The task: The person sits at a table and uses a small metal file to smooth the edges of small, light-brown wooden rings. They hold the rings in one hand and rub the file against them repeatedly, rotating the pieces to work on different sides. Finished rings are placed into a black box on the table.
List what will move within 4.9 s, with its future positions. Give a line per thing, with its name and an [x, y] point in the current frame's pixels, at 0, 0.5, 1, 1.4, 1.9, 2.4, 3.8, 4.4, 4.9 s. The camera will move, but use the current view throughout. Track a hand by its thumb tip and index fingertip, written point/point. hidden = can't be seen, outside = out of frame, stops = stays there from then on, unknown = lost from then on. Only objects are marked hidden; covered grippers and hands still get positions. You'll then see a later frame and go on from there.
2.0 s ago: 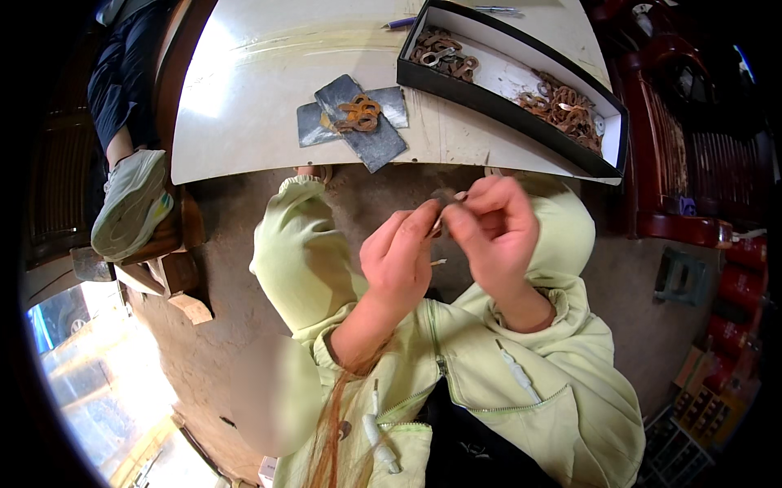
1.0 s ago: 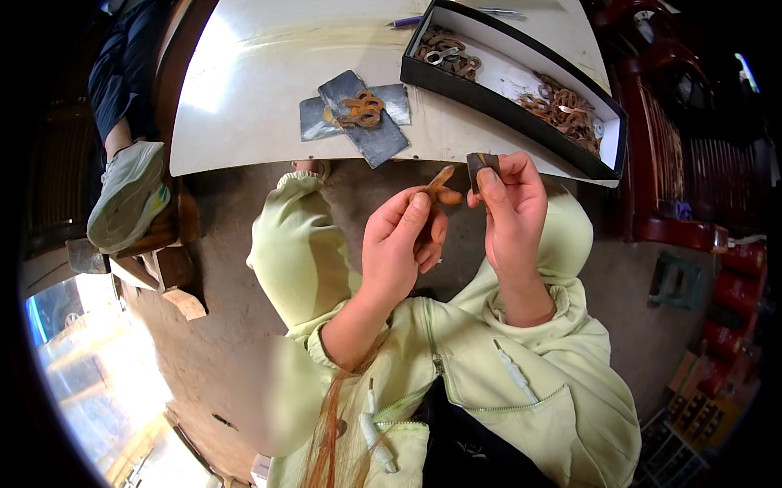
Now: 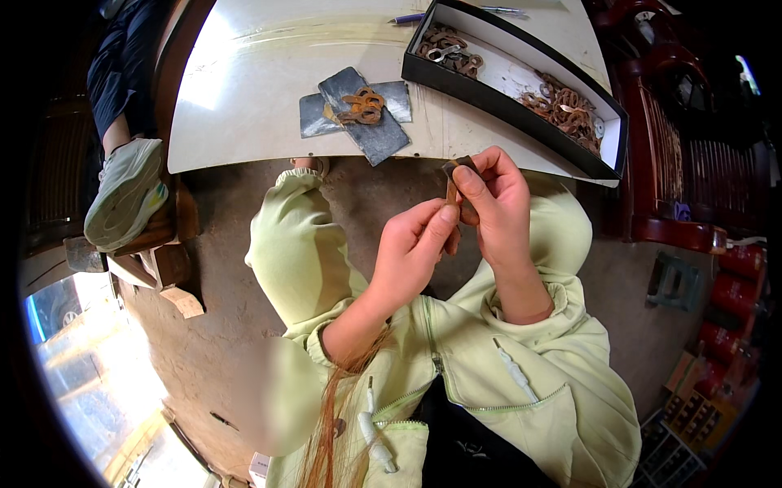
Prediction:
small rusty brown metal piece with loop: [453, 199] [418, 183] [431, 181] [432, 183] [439, 188] stops
small dark folded sandpaper piece: [459, 170] [488, 168] [447, 181] [444, 179] [452, 174] [458, 174] [451, 188] [460, 176] [454, 179]
left hand: [450, 210]/[460, 222] [421, 194]/[435, 177] [429, 199]/[435, 174] [427, 200]/[436, 177] [431, 201]/[439, 185] [432, 202]/[439, 189] stops
right hand: [465, 169]/[471, 175] [498, 154]/[485, 160] [451, 178]/[458, 164] [444, 182]/[452, 173] [441, 180]/[460, 166] [446, 178]/[465, 165] [441, 187]/[460, 175] [446, 179]/[465, 167] [443, 181]/[464, 171]

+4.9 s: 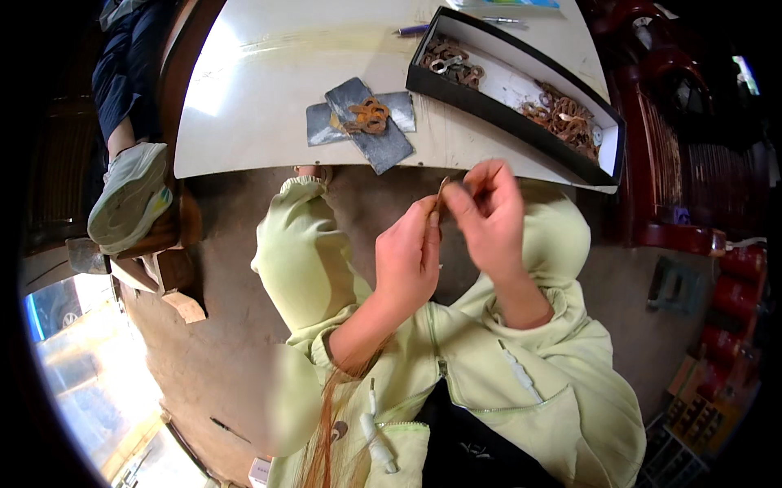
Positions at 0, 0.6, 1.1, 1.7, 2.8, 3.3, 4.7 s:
small dark folded sandpaper piece: [457, 188] [455, 196] [482, 188] [467, 192] [457, 203] [461, 194] [450, 203]
right hand: [446, 190]/[466, 180] [443, 198]/[462, 184] [485, 177]/[488, 169] [465, 190]/[472, 186] [456, 198]/[472, 203] [458, 191]/[477, 194] [448, 203]/[464, 207]

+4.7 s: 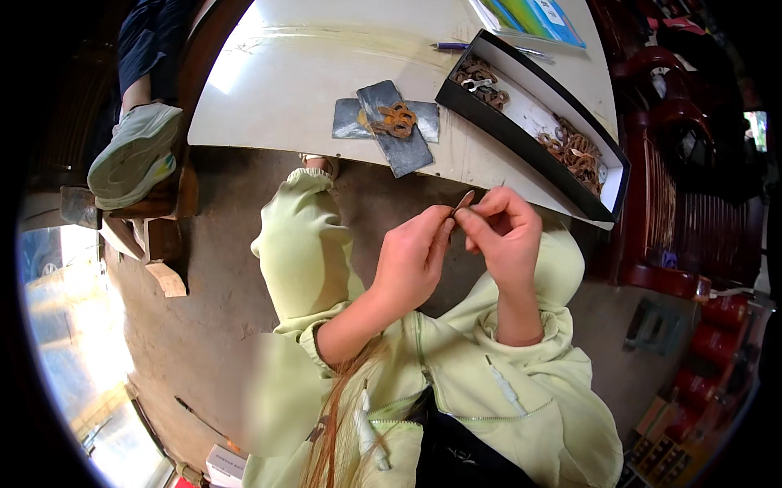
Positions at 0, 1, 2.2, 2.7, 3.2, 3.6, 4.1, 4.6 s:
small rusty brown metal piece with loop: [458, 207] [458, 198] [461, 202] [455, 200] [453, 196] [450, 202] [451, 208] [441, 200]
right hand: [463, 211]/[477, 217] [471, 194]/[486, 200] [468, 228]/[470, 216] [476, 219]/[474, 199] [471, 224]/[471, 198] [470, 220]/[468, 194] [472, 218]/[472, 192] [468, 223]/[464, 198]

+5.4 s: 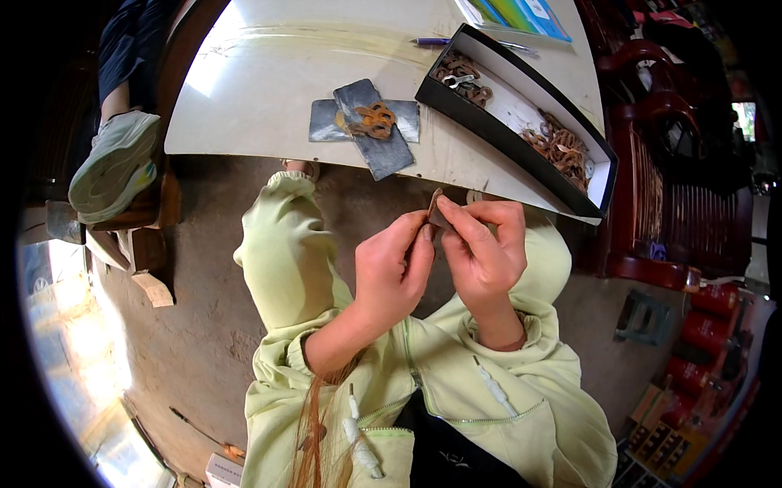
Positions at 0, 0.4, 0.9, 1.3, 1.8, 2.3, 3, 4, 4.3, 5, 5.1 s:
small dark folded sandpaper piece: [439, 213] [442, 214] [440, 212] [438, 209] [438, 207] [438, 206] [441, 208] [480, 200] [466, 199] [468, 204] [474, 201]
left hand: [429, 233]/[432, 221] [430, 230]/[434, 216] [429, 230]/[431, 217] [427, 229]/[429, 216] [430, 229]/[432, 218] [429, 227]/[431, 216] [433, 229]/[434, 218] [431, 222]/[449, 218] [437, 222]/[448, 208] [436, 223]/[439, 221] [429, 217]/[435, 219]
right hand: [454, 227]/[451, 199] [456, 226]/[453, 198] [455, 225]/[452, 197] [452, 225]/[451, 197] [450, 220]/[449, 191] [450, 220]/[449, 191] [455, 220]/[452, 193] [473, 206]/[476, 184] [468, 210]/[462, 186] [472, 207]/[470, 194] [474, 208]/[472, 196]

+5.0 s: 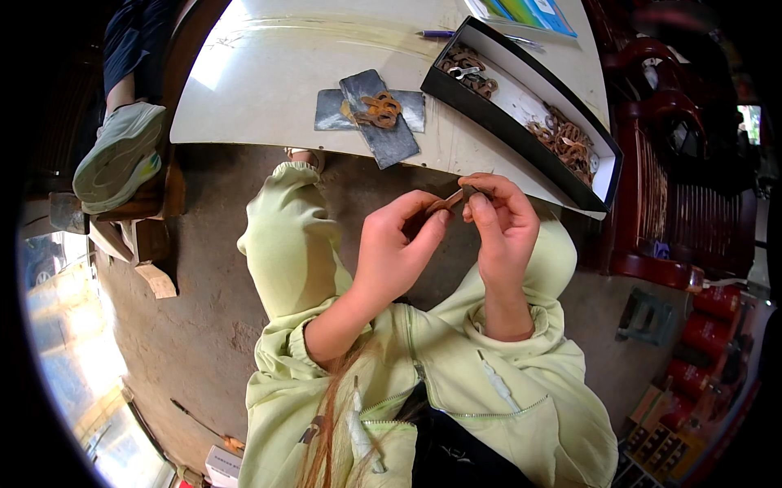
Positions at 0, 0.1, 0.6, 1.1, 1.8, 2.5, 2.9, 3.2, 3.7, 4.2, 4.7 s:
small rusty brown metal piece with loop: [447, 203] [443, 198] [429, 200] [427, 200] [426, 200] hidden hidden hidden hidden [449, 224] [445, 227]
small dark folded sandpaper piece: [473, 193] [478, 191] [457, 207] [450, 202] [439, 205] hidden hidden hidden hidden [462, 216] [455, 219]
left hand: [440, 212]/[444, 210] [433, 206]/[439, 208] [408, 189]/[428, 201] [409, 194]/[423, 199] [424, 204]/[427, 205] [462, 219]/[458, 221] [469, 209]/[461, 215] [474, 214]/[468, 218] [479, 226]/[474, 232] [440, 227]/[445, 228] [437, 235]/[442, 235]
right hand: [477, 196]/[475, 183] [479, 197]/[477, 185] [459, 211]/[458, 189] [449, 210]/[457, 198] [439, 210]/[448, 206] [484, 200]/[485, 198] [492, 203]/[490, 199] [496, 201]/[495, 195] [504, 207]/[503, 203] [460, 221]/[473, 217] [452, 227]/[465, 223]

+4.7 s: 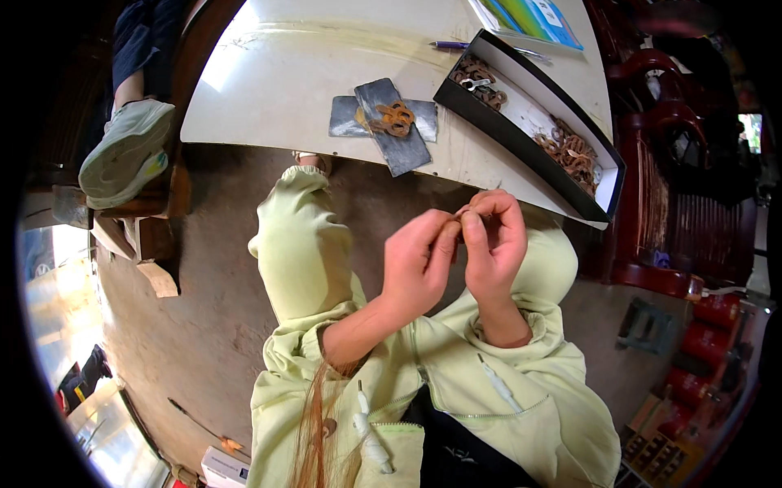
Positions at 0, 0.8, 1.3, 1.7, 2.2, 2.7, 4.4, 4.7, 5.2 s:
small rusty brown metal piece with loop: [457, 218] [463, 224] [458, 219] [445, 214] [456, 215] [454, 219] hidden hidden [479, 243]
small dark folded sandpaper piece: [467, 211] [496, 220] [483, 223] [479, 223] [475, 217] [464, 214] hidden hidden [487, 227]
left hand: [450, 225]/[454, 226] [446, 211]/[461, 225] [455, 221]/[461, 221] [452, 223]/[454, 214] [454, 225]/[458, 213] [451, 229]/[452, 223] [477, 238]/[474, 233] [479, 239]/[477, 236] [474, 251]/[473, 248]
right hand: [464, 218]/[476, 215] [504, 211]/[502, 204] [488, 216]/[489, 211] [483, 217]/[485, 212] [477, 210]/[485, 205] [465, 213]/[473, 207] [498, 211]/[500, 209] [501, 215]/[504, 214] [487, 229]/[495, 226]

